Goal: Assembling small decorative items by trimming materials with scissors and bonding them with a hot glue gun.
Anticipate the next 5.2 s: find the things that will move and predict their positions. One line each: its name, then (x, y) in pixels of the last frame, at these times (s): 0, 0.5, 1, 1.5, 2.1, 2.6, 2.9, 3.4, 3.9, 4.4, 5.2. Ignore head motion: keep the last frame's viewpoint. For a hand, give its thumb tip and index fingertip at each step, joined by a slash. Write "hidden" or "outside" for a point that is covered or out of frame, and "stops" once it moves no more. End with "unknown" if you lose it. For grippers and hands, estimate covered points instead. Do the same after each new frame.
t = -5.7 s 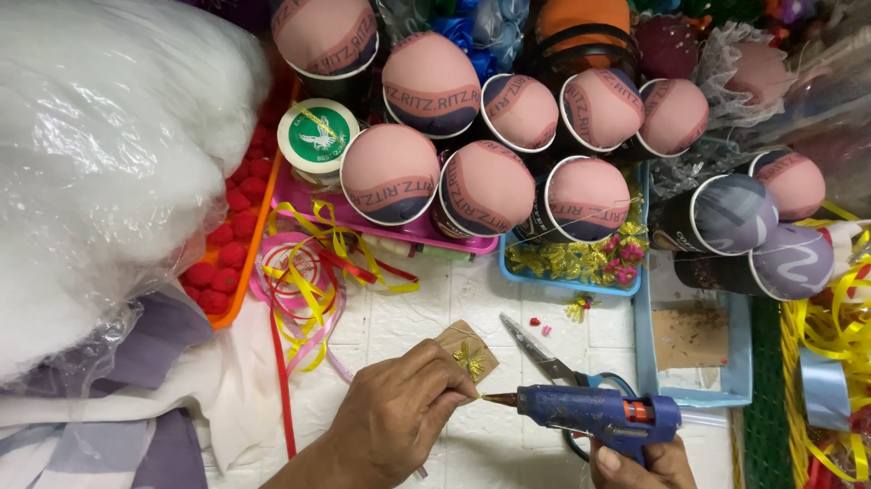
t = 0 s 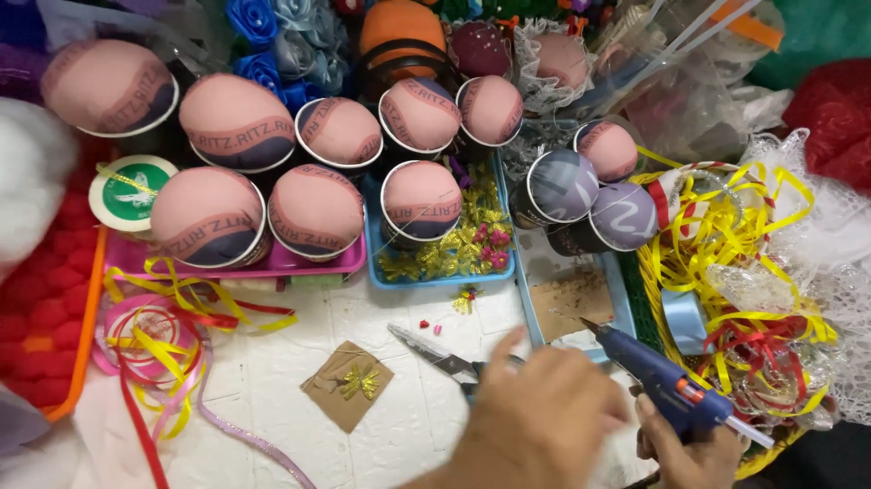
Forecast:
blue hot glue gun: (663, 380) (655, 346) (591, 393) (515, 385) (512, 386) (511, 383) (510, 385) (512, 382) (507, 384) (498, 387) (497, 388)
tiny gold ribbon piece: hidden (396, 357) (408, 370) (366, 383) stops
left hand: (629, 418)/(650, 410) (389, 358)/(391, 366) (399, 369)/(402, 379) (356, 383)/(362, 388) stops
right hand: (682, 409)/(657, 411) (647, 363)/(635, 356) (602, 428)/(563, 419) (520, 415)/(519, 376) (518, 422)/(527, 373) (519, 423)/(528, 375) (518, 424)/(532, 372) (516, 418)/(526, 380) (514, 420)/(532, 381) (507, 426)/(530, 374) (505, 425)/(527, 373)

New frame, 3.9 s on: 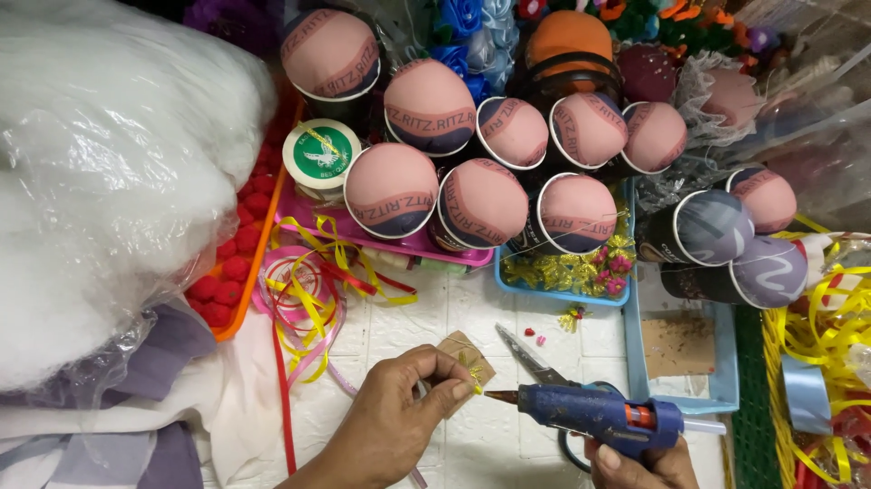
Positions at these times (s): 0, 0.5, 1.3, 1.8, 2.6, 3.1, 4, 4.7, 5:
blue hot glue gun: (602, 414) (600, 416) (599, 416) (605, 423) (706, 387) (696, 389) stops
tiny gold ribbon piece: (476, 387) (477, 388) (478, 385) (477, 383) (461, 377) hidden hidden hidden hidden
left hand: (464, 383)/(467, 390) (466, 383)/(468, 389) (466, 383)/(468, 389) (464, 382)/(464, 388) (444, 373)/(446, 374) (458, 372)/(455, 374) (444, 376)/(452, 365) stops
right hand: (600, 451)/(619, 416) (600, 457)/(626, 410) (598, 455)/(622, 408) (604, 458)/(615, 415) (697, 420)/(728, 395) (702, 419)/(747, 392) (589, 463)/(582, 440) (586, 457)/(584, 437) (587, 457)/(583, 437)

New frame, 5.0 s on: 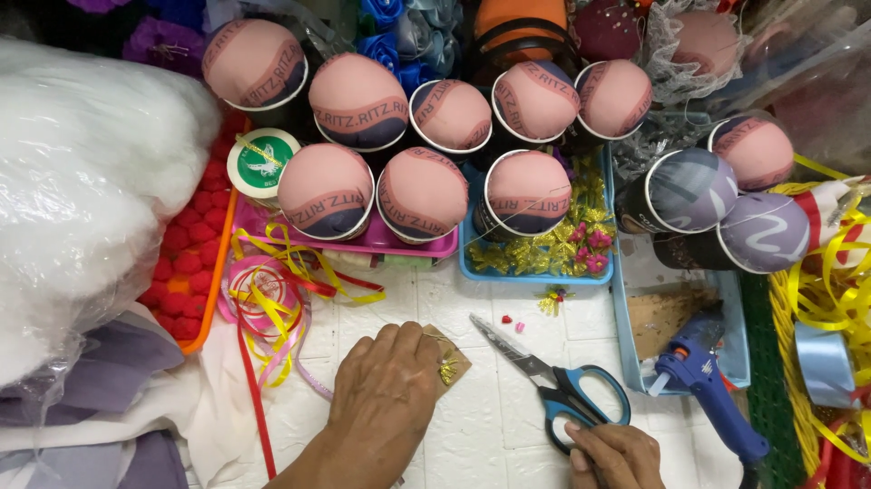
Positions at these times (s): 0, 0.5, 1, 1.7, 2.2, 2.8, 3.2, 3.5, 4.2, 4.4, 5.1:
blue-handled scissors: (547, 376) (547, 376) (547, 376) (547, 376) (556, 379) (556, 386) (570, 417) (552, 415) (545, 404) stops
left hand: (419, 370)/(432, 355) (419, 370)/(436, 351) (426, 364)/(438, 351) (417, 375)/(426, 348) (425, 368)/(429, 357) (423, 361)/(430, 355) (423, 367)/(440, 357) (432, 365)/(442, 359) (446, 367)/(443, 354) stops
right hand: (580, 444)/(574, 424) (579, 442)/(572, 423) (577, 444)/(569, 424) (579, 443)/(571, 424) (589, 442)/(599, 392) (601, 458)/(597, 401) (608, 467)/(623, 432) (579, 462)/(607, 422) (577, 450)/(595, 412) stops

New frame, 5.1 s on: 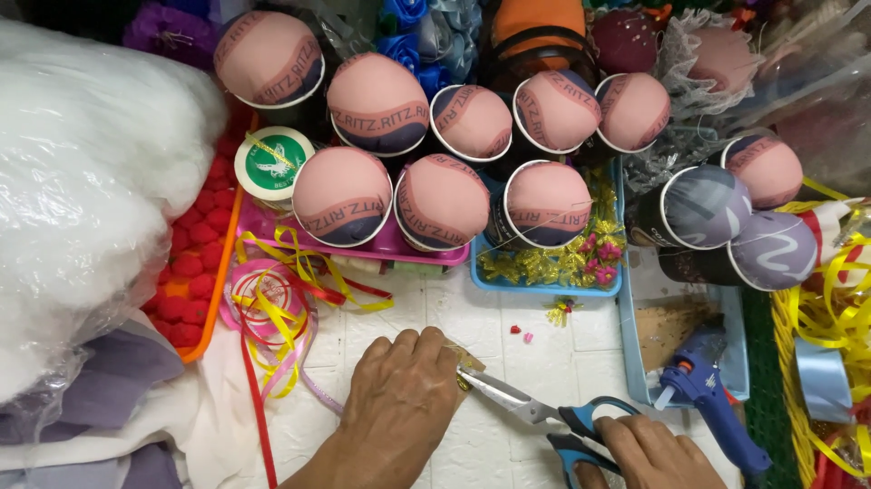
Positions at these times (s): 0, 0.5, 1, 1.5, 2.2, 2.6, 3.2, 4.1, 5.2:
blue-handled scissors: (542, 413) (542, 414) (555, 421) (585, 402) (603, 411) (596, 414) (627, 410) (616, 398) (611, 401)
small gold ribbon bow: (464, 380) (465, 378) (466, 375) (470, 370) (498, 361) (510, 356) (431, 341) (458, 393) (444, 385)
brown cardboard square: (467, 364) (467, 364) (467, 364) (467, 364) (479, 387) (463, 382) (442, 375) stops
left hand: (450, 369)/(450, 366) (454, 371)/(447, 367) (447, 366)/(446, 367) (445, 368)/(448, 358) (477, 382)/(464, 364) (463, 365)/(482, 365) (415, 356)/(405, 374) (426, 395)/(425, 404) (418, 376)/(419, 391)
right hand: (582, 461)/(593, 423) (580, 458)/(593, 427) (587, 462)/(602, 426) (602, 453)/(626, 425) (607, 471)/(625, 451) (603, 465)/(613, 452) (616, 451)/(632, 459) (622, 445)/(638, 447) (467, 390)/(456, 372)

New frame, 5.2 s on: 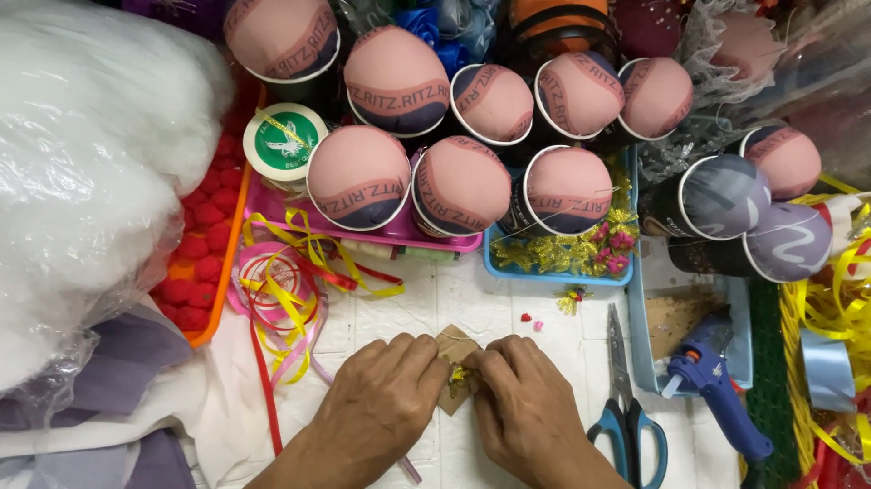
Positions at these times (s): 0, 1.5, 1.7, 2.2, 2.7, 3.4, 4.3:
left hand: (432, 365)/(432, 380) (429, 367)/(420, 376) (351, 366)/(359, 352) (307, 399)/(312, 399) outside outside (289, 442)/(303, 441)
right hand: (480, 379)/(469, 361) (470, 389)/(470, 370) (469, 389)/(472, 367) (478, 395)/(476, 373) (658, 440)/(650, 420) (599, 435)/(575, 418) (498, 450)/(492, 430)

